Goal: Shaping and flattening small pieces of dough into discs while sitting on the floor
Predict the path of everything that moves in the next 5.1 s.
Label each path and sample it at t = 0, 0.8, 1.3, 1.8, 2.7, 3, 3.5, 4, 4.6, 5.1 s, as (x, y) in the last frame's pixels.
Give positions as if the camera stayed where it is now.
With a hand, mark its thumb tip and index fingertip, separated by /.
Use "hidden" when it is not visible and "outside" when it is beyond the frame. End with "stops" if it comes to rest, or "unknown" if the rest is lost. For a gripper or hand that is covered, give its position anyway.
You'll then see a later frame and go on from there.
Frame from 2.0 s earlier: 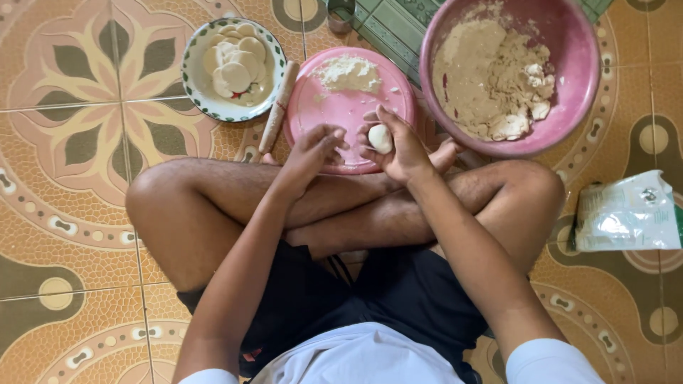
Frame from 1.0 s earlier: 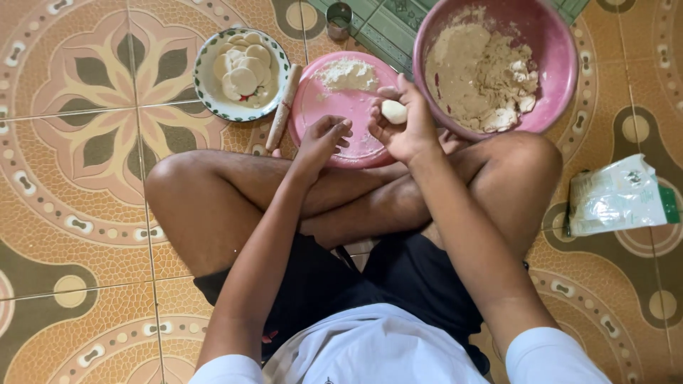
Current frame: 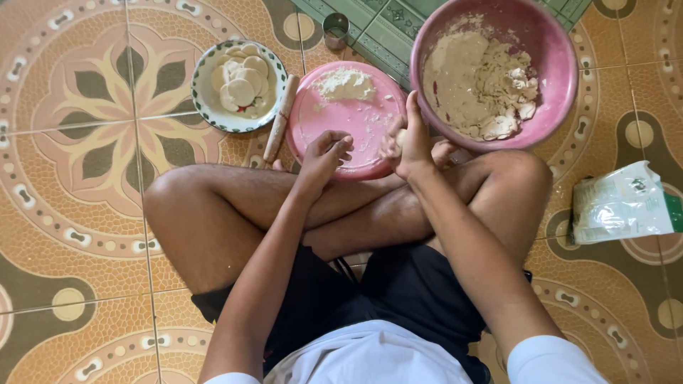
small white dough ball: (400, 138) (392, 142) (387, 144) (381, 127) (387, 135) (390, 130) (390, 126) (389, 122) (389, 131) (389, 139)
right hand: (421, 92)/(396, 134) (391, 106)/(388, 145) (392, 104)/(379, 133) (391, 104)/(378, 111) (407, 98)/(387, 112) (396, 99)/(378, 111) (403, 95)/(399, 137) (411, 90)/(375, 113) (418, 89)/(403, 131) (404, 96)/(374, 115)

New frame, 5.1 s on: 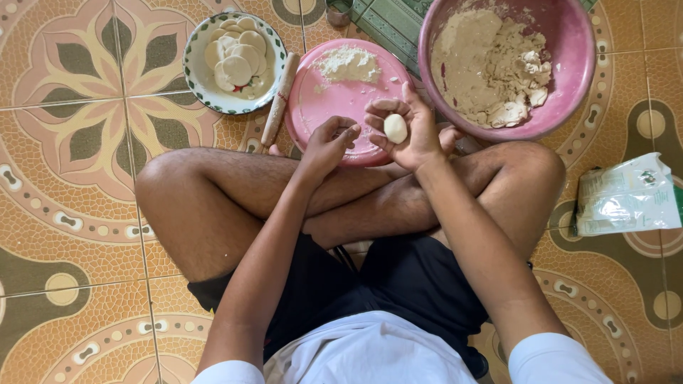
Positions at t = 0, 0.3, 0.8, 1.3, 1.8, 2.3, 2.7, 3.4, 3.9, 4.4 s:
small white dough ball: (395, 128) (406, 137) (391, 108) (398, 122) (388, 120) (404, 126) (389, 114) stops
right hand: (411, 83)/(380, 103) (432, 79)/(414, 121) (402, 83)/(386, 93) (406, 84)/(393, 117) (381, 100)/(383, 110) (422, 78)/(402, 118) (419, 78)/(388, 93) (437, 75)/(414, 121) (401, 83)/(388, 100) (403, 79)/(382, 101)

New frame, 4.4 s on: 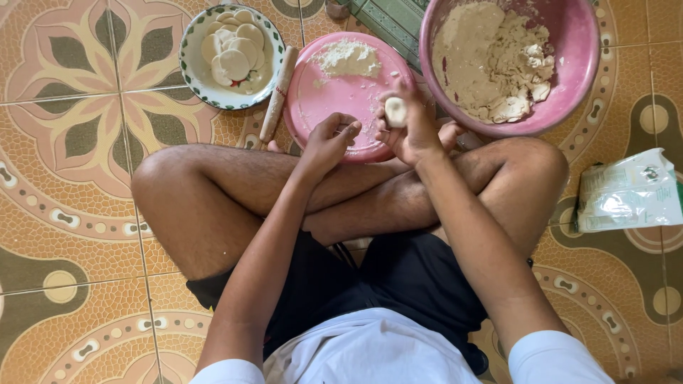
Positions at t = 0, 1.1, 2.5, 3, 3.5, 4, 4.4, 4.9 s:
small white dough ball: (395, 112) hidden hidden hidden (378, 136) (381, 118) (397, 131) (383, 108)
left hand: (362, 125)/(359, 126) (317, 111)/(353, 106) (315, 112)/(353, 106) (371, 133)/(379, 159) (361, 120)/(359, 102) (334, 119)/(338, 120) (326, 113)/(332, 114) (333, 113)/(337, 115)
right hand: (405, 75)/(384, 97) (337, 146)/(324, 117) (366, 152)/(338, 109) (432, 90)/(396, 70) (376, 94)/(367, 115) (412, 81)/(385, 99) (411, 83)/(396, 114) (395, 93)/(382, 100)

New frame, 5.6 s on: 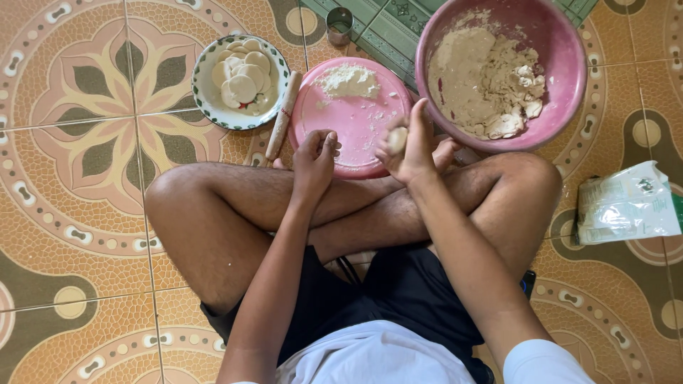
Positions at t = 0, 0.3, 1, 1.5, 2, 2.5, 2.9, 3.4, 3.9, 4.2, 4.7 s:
small white dough ball: (397, 140) (386, 133) (379, 125) (397, 147) (381, 121) (402, 139) (381, 127) (397, 135) (382, 130) (385, 141) (398, 141)
right hand: (433, 99)/(396, 127) (390, 106)/(372, 122) (396, 101)/(383, 107) (416, 95)/(400, 132) (395, 102)/(382, 106) (419, 93)/(400, 132) (393, 108)/(374, 113) (420, 93)/(393, 120) (389, 109)/(374, 112) (398, 99)/(377, 118) (440, 99)/(397, 115)

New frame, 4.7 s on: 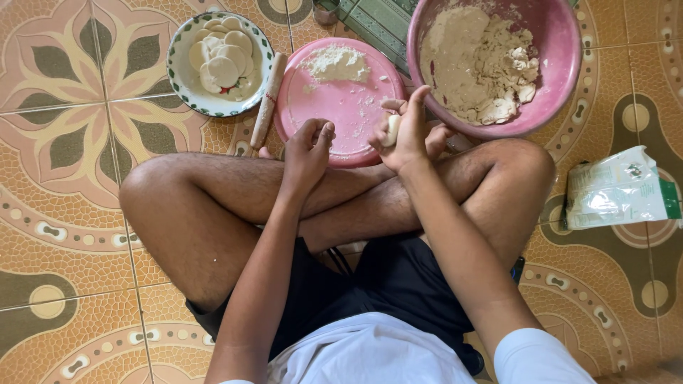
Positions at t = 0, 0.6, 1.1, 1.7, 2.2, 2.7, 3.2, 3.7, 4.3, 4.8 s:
small white dough ball: (392, 130) (386, 124) (378, 124) (369, 124) (392, 137) (370, 119) (390, 127) (389, 121) (388, 114) (380, 114)
right hand: (435, 88)/(390, 104) (402, 88)/(386, 100) (425, 81)/(404, 126) (374, 97)/(358, 103) (426, 84)/(395, 125) (384, 97)/(375, 96) (423, 85)/(391, 107) (430, 84)/(409, 127) (404, 84)/(377, 100) (431, 81)/(409, 122)

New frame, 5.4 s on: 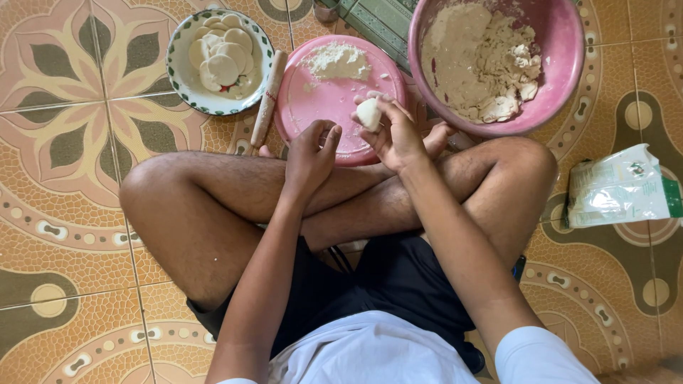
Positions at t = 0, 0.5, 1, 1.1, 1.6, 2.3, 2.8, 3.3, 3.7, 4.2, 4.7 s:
small white dough ball: (369, 113) (402, 132) (395, 131) (380, 133) (371, 132) (386, 142) (383, 121) (382, 119) (381, 118) (381, 116) hidden
right hand: (379, 98)/(374, 92) (435, 82)/(406, 116) (421, 78)/(393, 116) (404, 84)/(371, 112) (371, 107)/(357, 105) (417, 86)/(378, 117) (393, 87)/(379, 99) (390, 85)/(373, 92) (400, 83)/(382, 125) (390, 87)/(374, 100) (408, 81)/(399, 126)

